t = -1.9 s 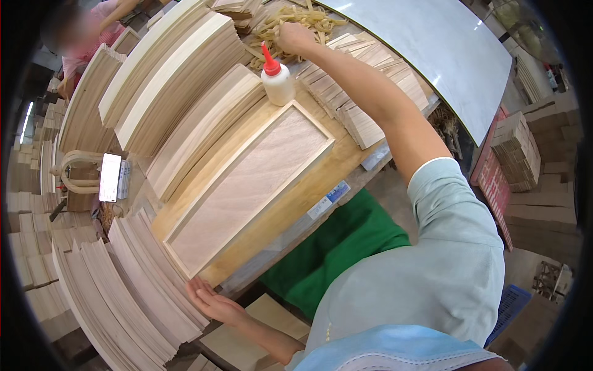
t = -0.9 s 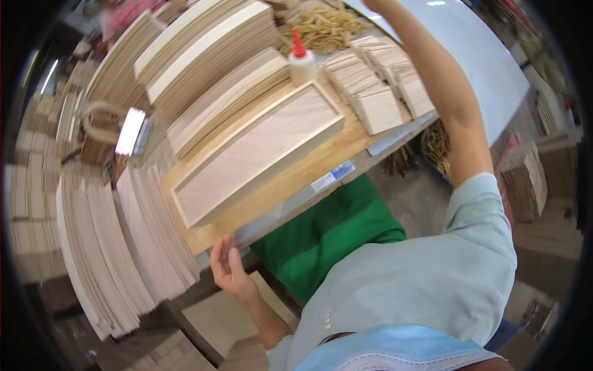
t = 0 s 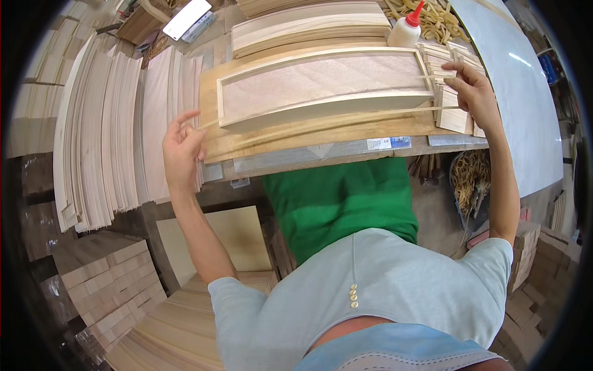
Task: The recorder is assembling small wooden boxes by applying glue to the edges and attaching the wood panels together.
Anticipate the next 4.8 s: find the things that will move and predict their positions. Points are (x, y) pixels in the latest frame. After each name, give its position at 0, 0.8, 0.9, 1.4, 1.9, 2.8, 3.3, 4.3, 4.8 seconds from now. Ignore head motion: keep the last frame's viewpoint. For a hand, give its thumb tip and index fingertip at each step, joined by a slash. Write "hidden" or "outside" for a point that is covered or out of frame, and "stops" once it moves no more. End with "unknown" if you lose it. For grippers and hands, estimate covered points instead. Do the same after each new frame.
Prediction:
yellow rubber band: (326, 119) (321, 101) (322, 102) hidden hidden hidden hidden hidden hidden
left hand: (205, 129)/(200, 110) (214, 82)/(223, 77) (214, 78)/(224, 75) (214, 83)/(222, 83) (210, 99)/(216, 92) (210, 122)/(210, 104) (207, 115)/(209, 101) (238, 111)/(213, 69) (222, 116)/(212, 93)
right hand: (447, 79)/(442, 70) (424, 51)/(413, 49) (422, 50)/(414, 52) (421, 55)/(411, 52) (422, 55)/(411, 51) (415, 55)/(406, 55) (405, 46)/(403, 57) (412, 104)/(396, 48) (414, 103)/(396, 47)

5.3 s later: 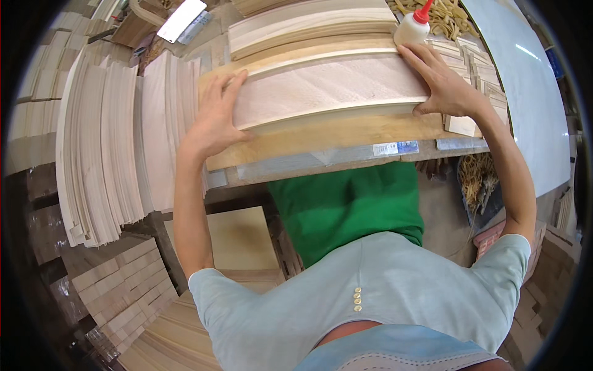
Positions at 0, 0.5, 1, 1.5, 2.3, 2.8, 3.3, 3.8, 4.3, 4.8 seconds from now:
long wooden box: (328, 89) (328, 92) (335, 110) (335, 102) (327, 97) stops
yellow rubber band: hidden hidden hidden hidden hidden hidden hidden (470, 1) (367, 148) (324, 89)
left hand: (249, 134)/(244, 73) (256, 140)/(233, 75) (209, 139)/(207, 122) (209, 161)/(192, 107) (217, 167)/(184, 131) (224, 202)/(200, 175) (225, 202)/(212, 182) (246, 192)/(239, 170) (320, 162)/(332, 124) (213, 126)/(206, 102)
right hand: (421, 107)/(402, 45) (416, 108)/(400, 45) (464, 92)/(437, 89) (453, 111)/(433, 55) (441, 10)/(437, 4) (437, 3)/(439, 2) outside outside (412, 138)/(402, 127) (437, 74)/(436, 54)

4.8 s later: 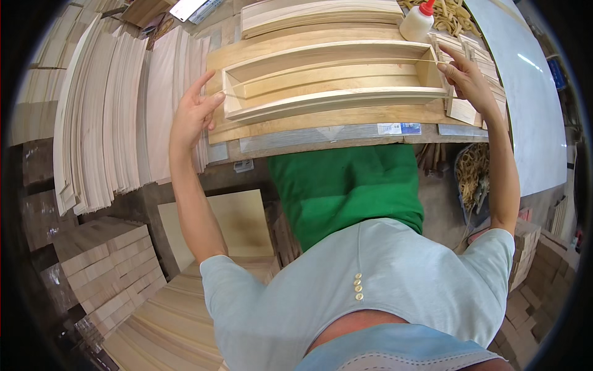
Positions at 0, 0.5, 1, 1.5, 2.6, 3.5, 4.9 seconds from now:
yellow rubber band: (334, 67) (333, 101) hidden hidden hidden hidden hidden
left hand: (222, 95)/(216, 75) (221, 73)/(228, 69) (214, 73)/(222, 73) (211, 71)/(225, 71) (233, 75)/(228, 74) (257, 118)/(256, 54) (278, 123)/(266, 59)
right hand: (440, 62)/(439, 46) (436, 48)/(426, 48) (432, 50)/(422, 49) (427, 48)/(417, 48) (424, 52)/(424, 51) (422, 100)/(406, 42) (430, 102)/(411, 43)

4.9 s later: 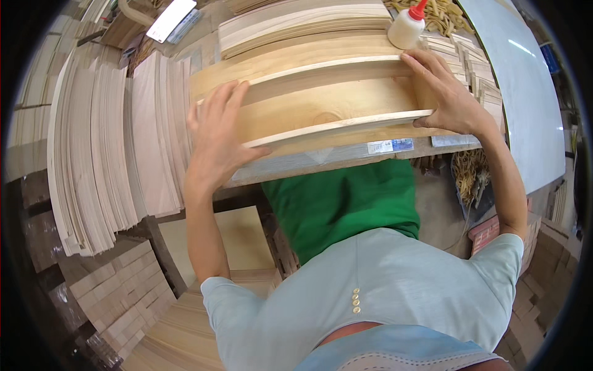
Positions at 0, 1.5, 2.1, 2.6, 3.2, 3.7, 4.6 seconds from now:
long wooden box: (326, 100) (332, 110) (332, 105) (339, 94) (327, 82) (129, 334) outside
left hand: (266, 150)/(248, 84) (198, 136)/(200, 120) (208, 148)/(211, 141) (417, 119)/(400, 96) (335, 200)/(330, 188) (297, 229)/(289, 219) (300, 228)/(294, 218)
right hand: (427, 116)/(407, 54) (427, 72)/(419, 65) (434, 71)/(426, 62) (424, 66)/(416, 60) (395, 52)/(387, 49) (80, 355)/(70, 328) unknown

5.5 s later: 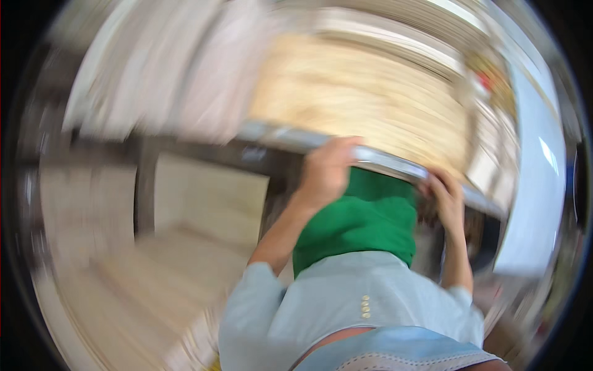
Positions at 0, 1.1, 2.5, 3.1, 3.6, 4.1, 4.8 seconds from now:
white glue bottle with red nozzle: (480, 85) (480, 85) (480, 85) (480, 85) (480, 85) (471, 88) (413, 130)
long grooved wood panel: hidden (393, 43) (385, 105) (385, 117) (383, 117) (367, 113) (367, 113)
long grooved wood panel: hidden (382, 50) (374, 78) stops
left hand: (343, 150)/(353, 138) (338, 29)/(316, 16) (313, 102)/(297, 77) (303, 118)/(303, 76) (298, 120)/(300, 74) (304, 118)/(303, 73) (412, 139)/(407, 115)
right hand: (432, 178)/(425, 173) (443, 55)/(445, 56) (433, 140)/(450, 123) (425, 147)/(447, 117) (421, 151)/(443, 120) (458, 86)/(473, 89) (408, 153)/(420, 109)

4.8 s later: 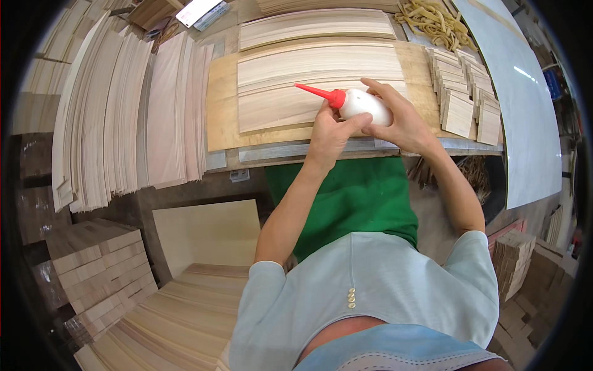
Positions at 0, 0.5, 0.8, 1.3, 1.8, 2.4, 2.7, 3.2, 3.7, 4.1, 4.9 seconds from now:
white glue bottle with red nozzle: (359, 106) (380, 81) (362, 28) (272, 20) (266, 24) (369, 16) (421, 26) (429, 30) (273, 51) (267, 57) (439, 60)
left hand: (367, 114)/(355, 92) (384, 106)/(364, 76) (307, 133)/(295, 85) (304, 136)/(295, 87) (304, 135)/(294, 86) (299, 133)/(292, 85) (297, 134)/(290, 86) (280, 129)/(259, 76) (268, 127)/(236, 81) (268, 126)/(236, 81) (258, 127)/(236, 83)
right hand: (369, 129)/(365, 80) (403, 87)/(390, 73) (374, 31)/(367, 21) (268, 23)/(272, 13) (263, 27)/(271, 13) (368, 20)/(371, 3) (419, 28)/(422, 13) (433, 28)/(432, 18) (269, 54)/(277, 39) (262, 62)/(272, 45) (436, 64)/(440, 51)

